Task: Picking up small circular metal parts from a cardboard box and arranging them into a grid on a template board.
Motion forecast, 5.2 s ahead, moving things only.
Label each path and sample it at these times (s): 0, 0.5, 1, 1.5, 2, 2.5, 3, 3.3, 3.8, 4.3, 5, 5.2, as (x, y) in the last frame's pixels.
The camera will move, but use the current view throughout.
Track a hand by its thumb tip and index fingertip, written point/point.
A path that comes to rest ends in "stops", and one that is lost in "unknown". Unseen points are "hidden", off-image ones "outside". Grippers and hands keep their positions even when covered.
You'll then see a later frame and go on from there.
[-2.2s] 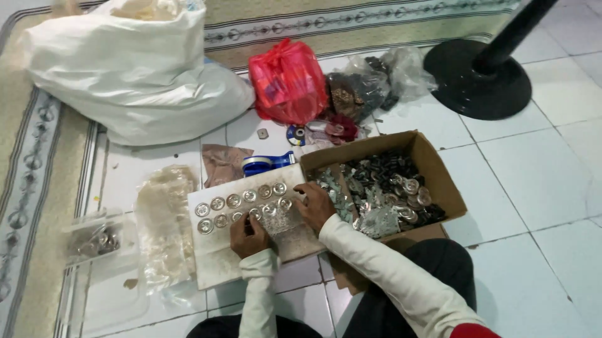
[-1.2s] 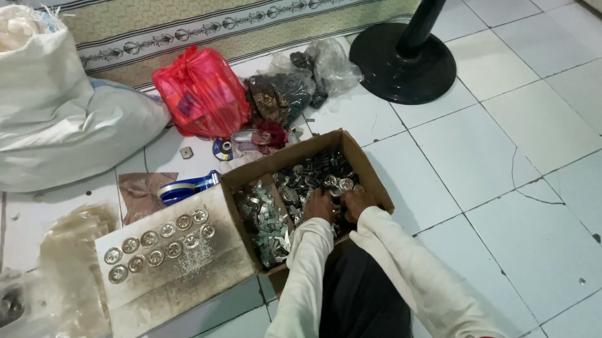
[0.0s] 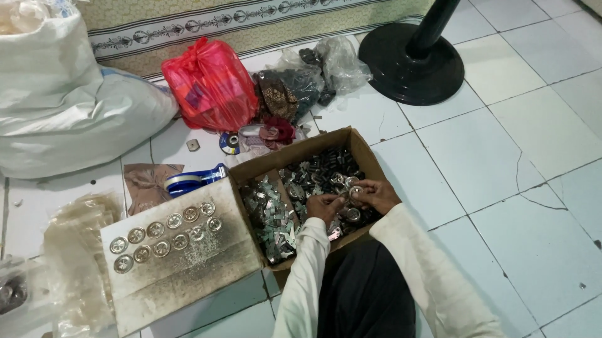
round metal disc: hidden hidden hidden hidden hidden hidden hidden (304, 199) (176, 266) (127, 279) stops
round metal disc: hidden hidden hidden hidden hidden hidden hidden hidden (217, 249) (156, 266) (149, 271) (149, 271)
round metal disc: hidden hidden hidden hidden hidden hidden hidden hidden (235, 252) (175, 267) (168, 263) (169, 260)
left hand: (343, 199)/(343, 198) (348, 199)/(347, 193) (343, 196)/(345, 194) (342, 194)/(343, 191) (326, 193)/(327, 181) (319, 196)/(319, 189) (317, 194)/(315, 187) (300, 200)/(300, 192) (177, 268)/(175, 267) (126, 278)/(127, 277) (129, 280)/(122, 280) (125, 281)/(121, 281)
right hand: (352, 196)/(353, 187) (352, 196)/(351, 189) (350, 196)/(348, 187) (352, 197)/(347, 188) (355, 197)/(345, 188) (340, 195)/(333, 190) (332, 198)/(333, 193) (332, 191)/(333, 191) (221, 247)/(226, 246) (161, 261)/(166, 259) (159, 263)/(153, 256) (171, 255)/(167, 249)

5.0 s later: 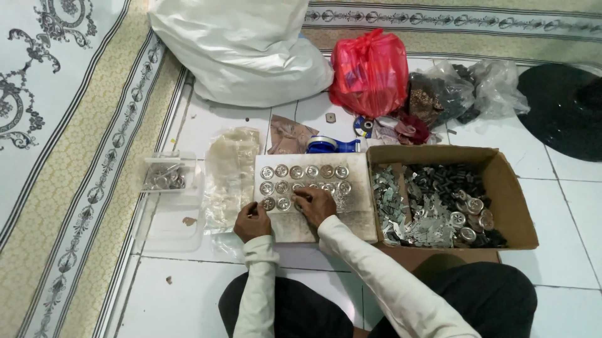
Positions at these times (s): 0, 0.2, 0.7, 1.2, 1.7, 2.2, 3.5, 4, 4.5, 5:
round metal disc: hidden hidden hidden hidden hidden hidden hidden (437, 203) (325, 205) (302, 202)
round metal disc: hidden hidden hidden hidden hidden hidden hidden (475, 206) (366, 203) (314, 204)
round metal disc: hidden hidden hidden hidden hidden hidden hidden (481, 211) (371, 207) (330, 203)
left hand: (261, 205)/(255, 203) (259, 205)/(255, 203) (257, 205)/(254, 204) (380, 198)/(377, 191) (450, 219)/(454, 213) (456, 209)/(463, 205) (466, 202)/(470, 199) (439, 205)/(440, 201) (321, 203)/(317, 201) (313, 203)/(309, 198)
right hand: (297, 200)/(295, 192) (309, 198)/(308, 191) (310, 216)/(307, 207) (462, 200)/(459, 193) (468, 232)/(472, 215) (464, 220)/(463, 214) (497, 207)/(498, 199) (489, 205)/(487, 202) (373, 199)/(372, 193) (335, 201)/(333, 195)

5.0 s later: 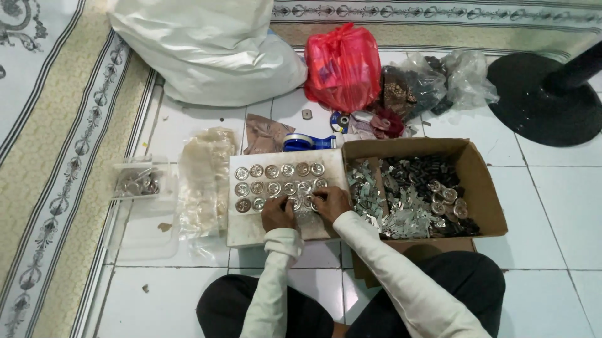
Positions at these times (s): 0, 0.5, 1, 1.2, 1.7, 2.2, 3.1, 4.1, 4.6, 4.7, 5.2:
round metal disc: (280, 202) (288, 202) (295, 203) stops
round metal disc: (293, 203) (310, 201) stops
round metal disc: (309, 201) (326, 199) stops
round metal disc: hidden hidden hidden hidden hidden (436, 204) (375, 194) (244, 220) stops
round metal disc: hidden hidden hidden hidden hidden hidden (409, 195) (260, 220) stops
round metal disc: hidden hidden hidden hidden hidden hidden (417, 199) (271, 215) (278, 218) stops
left hand: (291, 202)/(287, 197) (291, 203)/(286, 199) (406, 206)/(408, 200) (431, 210)/(436, 202) (430, 211)/(438, 203) (436, 201)/(433, 195) (376, 192)/(375, 188) (242, 217)/(238, 213) (241, 217)/(235, 213) (240, 217)/(235, 213) (350, 203)/(350, 196)
right hand: (313, 199)/(312, 193) (323, 197)/(324, 189) (450, 195)/(451, 191) (465, 209)/(469, 213) (463, 210)/(462, 210) (465, 211)/(466, 212) (417, 193)/(415, 189) (266, 219)/(265, 206) (275, 218)/(277, 209) (275, 217)/(278, 209) (416, 188)/(415, 182)

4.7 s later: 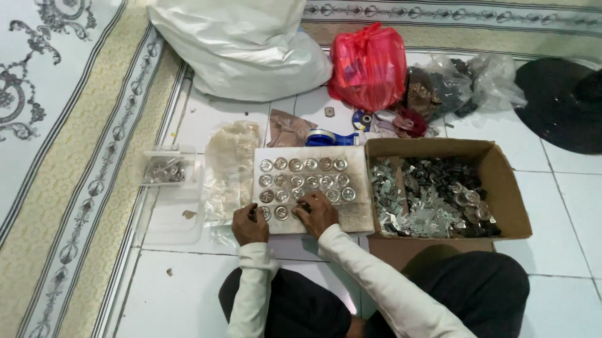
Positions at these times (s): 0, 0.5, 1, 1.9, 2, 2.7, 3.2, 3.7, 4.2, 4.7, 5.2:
round metal disc: hidden hidden hidden hidden hidden hidden hidden (448, 196) (444, 202) (402, 200) (320, 212)
round metal disc: hidden hidden hidden hidden hidden hidden hidden hidden hidden (419, 199) (338, 212)
round metal disc: hidden hidden hidden hidden hidden hidden hidden hidden hidden (436, 201) (351, 208)
left hand: (260, 210)/(255, 206) (370, 200)/(370, 193) (467, 215)/(471, 208) (465, 212)/(465, 206) (465, 211)/(465, 206) (480, 203)/(482, 200) (462, 199)/(473, 196) (442, 195)/(441, 195) (444, 197)/(443, 199) (394, 199)/(396, 201) (317, 218)/(314, 202)
right hand: (295, 211)/(299, 203) (437, 189)/(435, 183) (480, 217)/(480, 217) (483, 205)/(485, 208) (485, 205)/(485, 203) (501, 201)/(498, 196) (491, 199)/(490, 190) (474, 213)/(477, 206) (476, 210)/(473, 205) (419, 199)/(419, 198) (346, 207)/(350, 206)

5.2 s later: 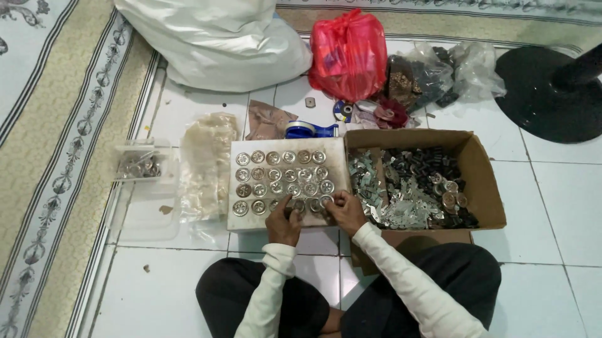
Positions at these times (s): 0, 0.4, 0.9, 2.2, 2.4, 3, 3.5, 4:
clear plastic bag: (206, 175) (206, 175) (206, 175) (205, 183) (203, 190) (318, 224) (314, 254) (319, 248)
left hand: (295, 211)/(291, 195) (294, 209)/(293, 204) (287, 212)/(282, 206) (209, 195)/(205, 198) (221, 191)/(218, 193) (338, 266)/(339, 266) (309, 225)/(310, 217) (316, 226)/(318, 228)
right hand: (324, 199)/(328, 198) (322, 200)/(326, 199) (328, 205)/(331, 194) (337, 204)/(338, 199) (333, 203)/(335, 198) (323, 200)/(320, 193) (318, 243)/(312, 219) (330, 234)/(323, 224)

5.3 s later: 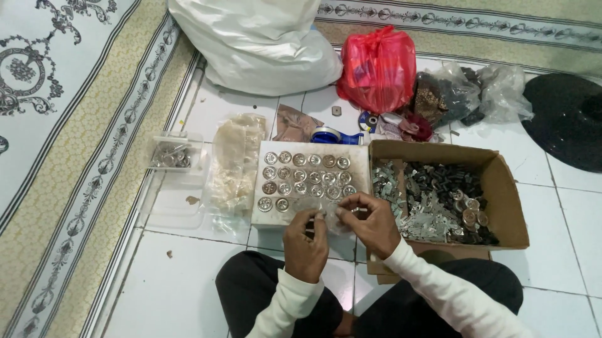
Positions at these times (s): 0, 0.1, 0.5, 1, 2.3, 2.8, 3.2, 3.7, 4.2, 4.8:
clear plastic bag: (325, 218) (321, 214) (319, 207) (318, 191) (321, 190) (313, 191) (313, 189) (313, 191) (297, 194) (292, 195)
round metal disc: (329, 161) (329, 161) (329, 161) (329, 161) (329, 161) (331, 158) (323, 148) hidden hidden hidden
left hand: (318, 217)/(324, 214) (318, 216)/(324, 208) (321, 208)/(322, 204) (314, 198)/(314, 194) (297, 183)/(300, 180) (294, 182)/(294, 178) (295, 181)/(295, 177) (286, 178)/(289, 175) (273, 182)/(274, 178) (270, 181)/(270, 176)
right hand: (336, 213)/(336, 208) (336, 210)/(337, 206) (330, 208)/(332, 206) (339, 196)/(340, 185) (340, 165)/(342, 154) (328, 167)/(331, 156) (332, 153)/(328, 139) (323, 148)/(325, 145) (313, 162)/(318, 153) (298, 160)/(304, 152)

